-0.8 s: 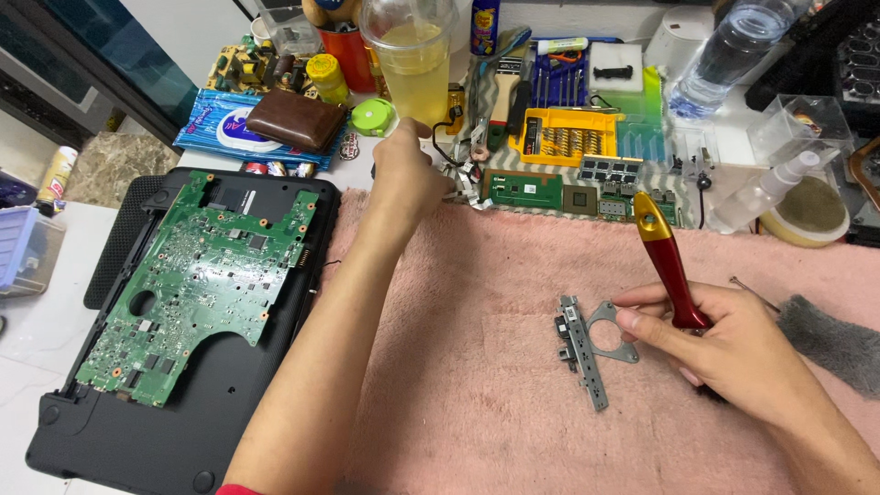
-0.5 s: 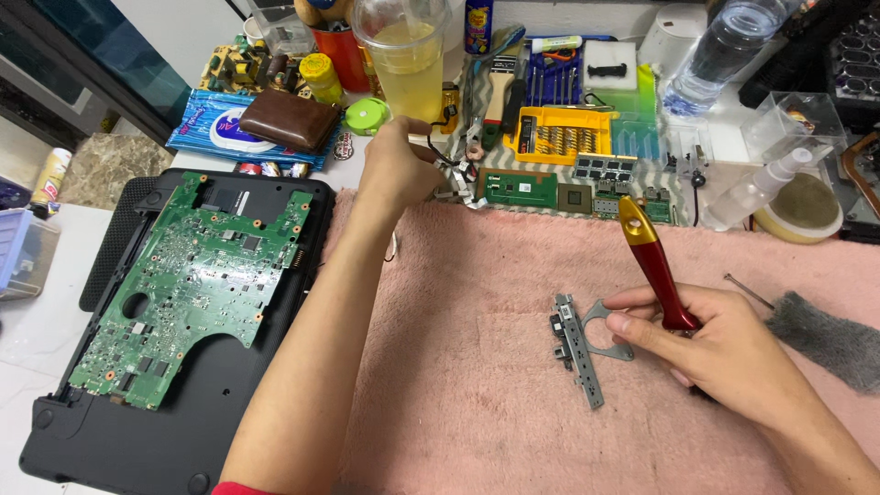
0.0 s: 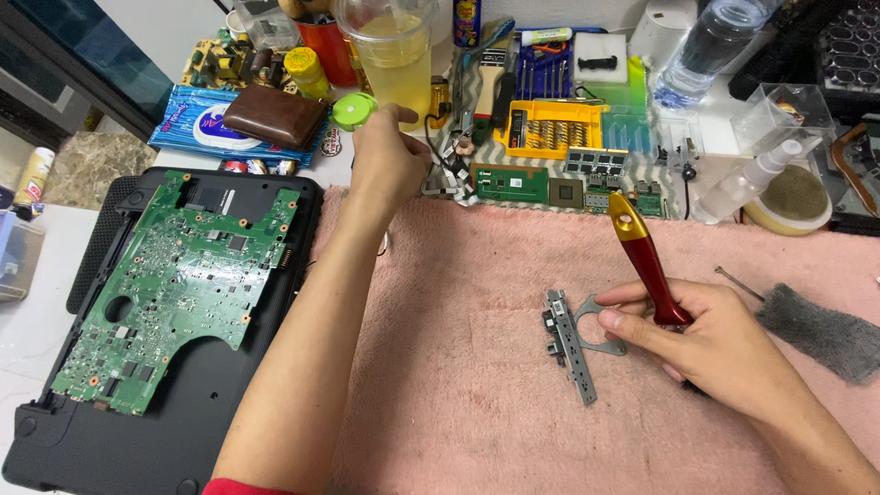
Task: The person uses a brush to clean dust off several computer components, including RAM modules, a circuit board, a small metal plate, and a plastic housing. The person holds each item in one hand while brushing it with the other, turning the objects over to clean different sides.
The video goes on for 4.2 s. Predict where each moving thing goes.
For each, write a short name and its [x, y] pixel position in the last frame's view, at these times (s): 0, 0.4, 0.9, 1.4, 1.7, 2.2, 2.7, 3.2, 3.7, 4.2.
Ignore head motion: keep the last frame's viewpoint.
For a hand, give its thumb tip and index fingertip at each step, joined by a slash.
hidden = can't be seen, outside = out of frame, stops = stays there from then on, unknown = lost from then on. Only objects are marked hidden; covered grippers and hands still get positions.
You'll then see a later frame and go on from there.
red and gold handled brush: [659, 290] [653, 292] [651, 294] [650, 295] [648, 283] [496, 115] [475, 119] [484, 106] [500, 105] [490, 131]
left hand: [410, 159]/[415, 121] [416, 161]/[414, 126] [428, 168]/[428, 121] [447, 173]/[448, 116] [440, 181]/[447, 126] [469, 207]/[428, 124] [456, 199]/[417, 118] [448, 188]/[409, 122] [455, 187]/[421, 123] [461, 221]/[419, 131]
right hand: [605, 321]/[598, 309] [604, 324]/[594, 311] [600, 325]/[591, 313] [599, 327]/[589, 315] [598, 315]/[588, 308] [467, 141]/[470, 132] [442, 152]/[448, 142] [448, 139]/[454, 138] [462, 133]/[465, 131] [460, 160]/[472, 166]

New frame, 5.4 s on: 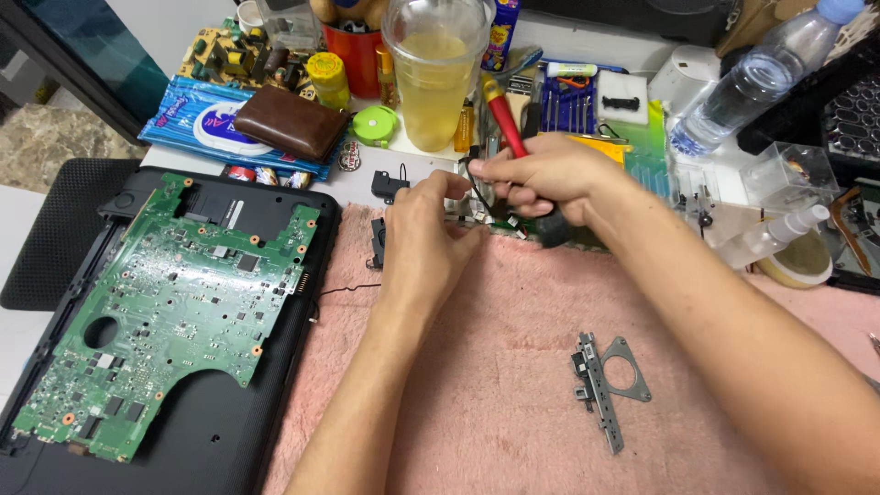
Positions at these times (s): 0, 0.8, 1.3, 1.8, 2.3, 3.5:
red and gold handled brush: [520, 154] [555, 164] [540, 178] [532, 181] [563, 156] [588, 176]
black cable with white connectors: [484, 198] [490, 203] [489, 205] [488, 205] [496, 200] [514, 158]
left hand: [479, 237]/[465, 193] [492, 231]/[473, 199] [490, 226]/[476, 204] [487, 224]/[479, 207] [486, 222]/[475, 200] [496, 199]/[478, 196]
right hand: [475, 168]/[482, 177] [515, 217]/[520, 190] [516, 222]/[520, 199] [509, 216]/[515, 207] [518, 191]/[520, 183] [535, 199]/[538, 189]

